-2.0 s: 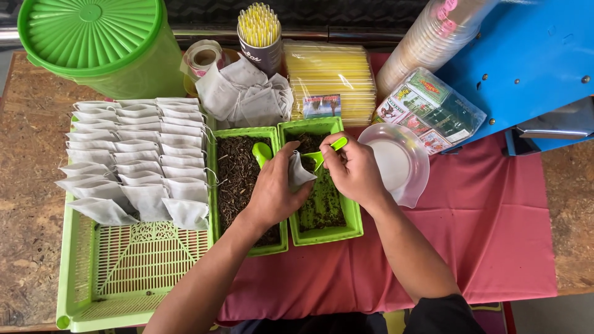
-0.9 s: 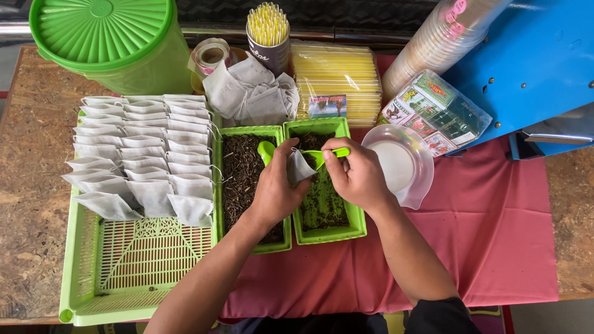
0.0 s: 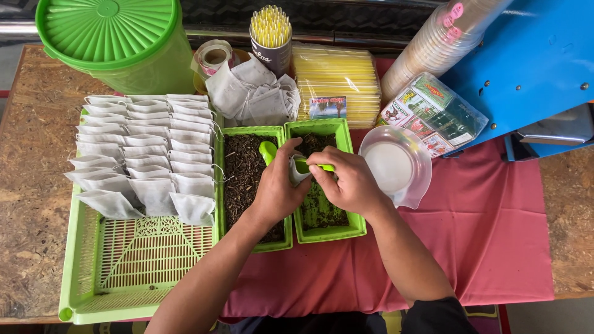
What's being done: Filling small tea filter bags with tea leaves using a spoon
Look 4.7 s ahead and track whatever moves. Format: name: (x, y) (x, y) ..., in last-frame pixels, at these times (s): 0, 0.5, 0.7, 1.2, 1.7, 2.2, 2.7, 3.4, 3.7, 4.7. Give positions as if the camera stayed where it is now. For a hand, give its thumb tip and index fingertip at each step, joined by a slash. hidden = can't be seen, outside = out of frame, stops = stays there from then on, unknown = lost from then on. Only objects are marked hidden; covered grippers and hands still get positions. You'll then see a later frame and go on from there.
white tea filter bag: (295, 171) (291, 167) (290, 167) (291, 164) (289, 162) (284, 157) (286, 157) stops
green plastic spoon: (312, 167) (308, 166) (306, 165) (307, 164) (316, 161) (339, 139) (327, 144) (324, 137) (332, 140) (326, 156)
left hand: (307, 179)/(299, 140) (304, 174)/(291, 134) (303, 173)/(287, 134) (305, 174)/(292, 143) (297, 172)/(287, 143) (292, 167)/(281, 139) (292, 168)/(285, 142) (291, 171)/(290, 148) stops
right hand: (312, 164)/(303, 162) (305, 165)/(300, 161) (304, 162)/(294, 159) (307, 167)/(299, 161) (321, 166)/(310, 158) (349, 139)/(345, 135) (330, 140)/(333, 142) (326, 136)/(327, 134) (334, 139)/(338, 140) (329, 147)/(333, 156)

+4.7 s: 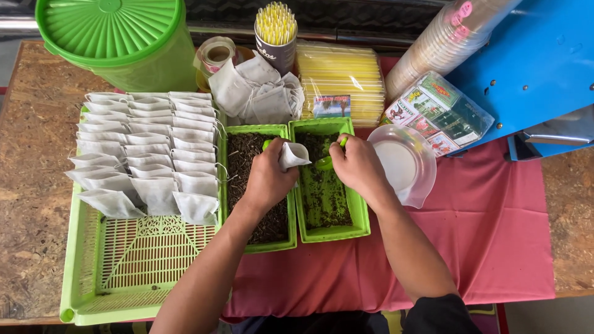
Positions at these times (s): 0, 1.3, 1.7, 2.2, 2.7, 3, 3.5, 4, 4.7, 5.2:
white tea filter bag: (293, 156) (293, 156) (293, 155) (293, 155) (295, 157) (302, 162) (304, 174) (305, 177) (300, 171) (299, 161)
green plastic spoon: (331, 155) (323, 145) (318, 150) (320, 148) (338, 155) (348, 157) (339, 166) (333, 162) (320, 157) (324, 146)
left hand: (292, 168)/(292, 146) (292, 168)/(291, 147) (291, 168)/(290, 146) (292, 168)/(292, 147) (297, 168)/(295, 147) (317, 174)/(307, 146) (321, 189)/(315, 146) (323, 194)/(321, 148) (318, 183)/(312, 140) (300, 190)/(294, 135)
right hand: (334, 146)/(338, 155) (326, 143)/(325, 143) (323, 153)/(322, 155) (325, 156)/(325, 152) (345, 163)/(345, 162) (354, 165)/(356, 162) (351, 172)/(349, 170) (337, 167)/(334, 153) (318, 151)/(313, 149) (330, 138)/(325, 140)

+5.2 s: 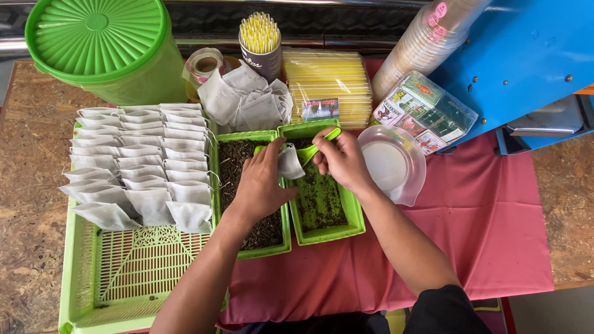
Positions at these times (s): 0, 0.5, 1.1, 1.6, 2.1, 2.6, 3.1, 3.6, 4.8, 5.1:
green plastic spoon: (313, 148) (319, 148) (317, 151) (332, 144) (322, 160) (327, 176) (321, 148) (308, 148) (336, 152) (340, 153)
left hand: (292, 193)/(283, 139) (289, 189)/(299, 151) (293, 183)/(294, 150) (293, 175)/(289, 148) (291, 171)/(285, 145) (291, 171)/(283, 143) (290, 170)/(282, 143) (291, 170)/(281, 143) (292, 167)/(282, 147) (297, 169)/(286, 151)
right hand: (318, 140)/(313, 143) (321, 143)/(316, 141) (324, 144)/(321, 144) (347, 138)/(341, 136) (328, 164)/(324, 163) (326, 171)/(327, 177) (316, 152)/(322, 163) (307, 151)/(308, 153) (349, 155)/(342, 152) (355, 154)/(349, 152)

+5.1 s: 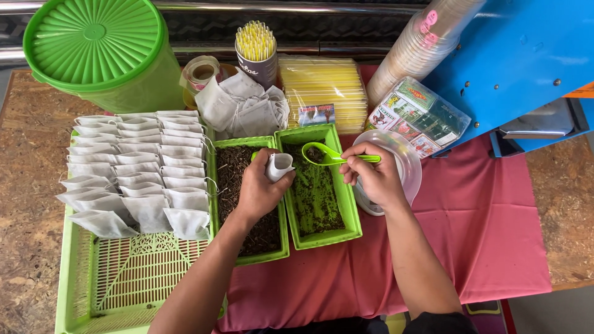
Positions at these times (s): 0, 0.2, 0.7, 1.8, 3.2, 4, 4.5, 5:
white tea filter bag: (279, 167) (280, 168) (279, 169) (280, 170) (278, 165) (291, 163) (295, 159) (302, 159)
green plastic spoon: (335, 158) (330, 157) (307, 158) (310, 162) (303, 156) stops
left hand: (292, 175)/(281, 157) (293, 178)/(282, 158) (293, 179)/(282, 159) (294, 181)/(283, 159) (290, 174)/(278, 157) (300, 178)/(296, 170) (304, 171)/(297, 172) (302, 176)/(298, 173)
right hand: (349, 159)/(344, 157) (342, 159)/(337, 156) (318, 156)/(308, 160) (317, 163)/(313, 167) (296, 171)/(294, 147) (316, 155)/(309, 135) (315, 161)/(311, 154) (304, 165)/(304, 157)

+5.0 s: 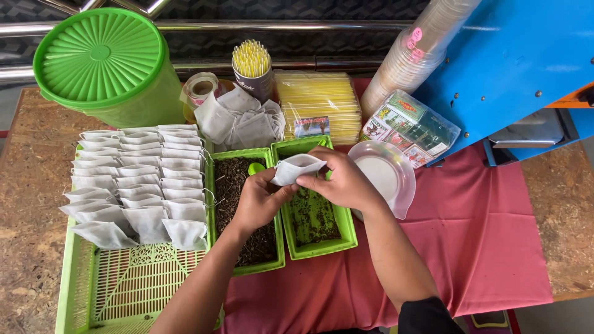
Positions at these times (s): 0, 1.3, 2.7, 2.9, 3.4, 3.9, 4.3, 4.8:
white tea filter bag: (296, 170) (299, 168) (370, 188) (371, 184) (377, 172) (373, 165) (381, 156) (382, 159)
left hand: (297, 186)/(293, 183) (301, 183)/(297, 181) (369, 196)/(371, 188) (370, 194)/(372, 184) (375, 188)/(376, 174) (368, 180)/(370, 164) (369, 175)/(366, 159) (379, 164)/(374, 154)
right hand: (298, 176)/(297, 168) (300, 166)/(297, 159) (387, 232)/(383, 220) (384, 233)/(378, 221) (394, 242)/(381, 226) (405, 236)/(407, 235) (397, 159)/(402, 161) (398, 158)/(398, 159)

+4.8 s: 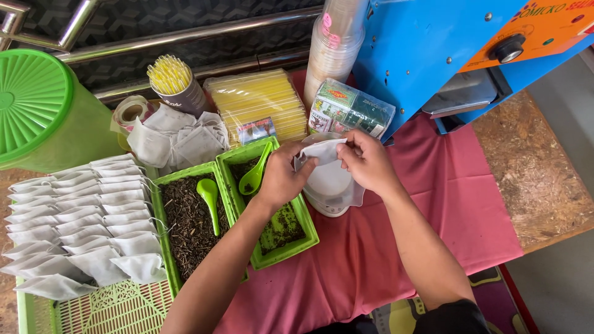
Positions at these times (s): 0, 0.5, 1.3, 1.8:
left hand: (318, 159)/(312, 150) (310, 153)/(311, 151) (303, 151)/(302, 151) (297, 163)/(290, 143)
right hand: (339, 148)/(339, 149) (337, 146)/(337, 147) (333, 143)/(333, 149) (329, 143)/(328, 136)

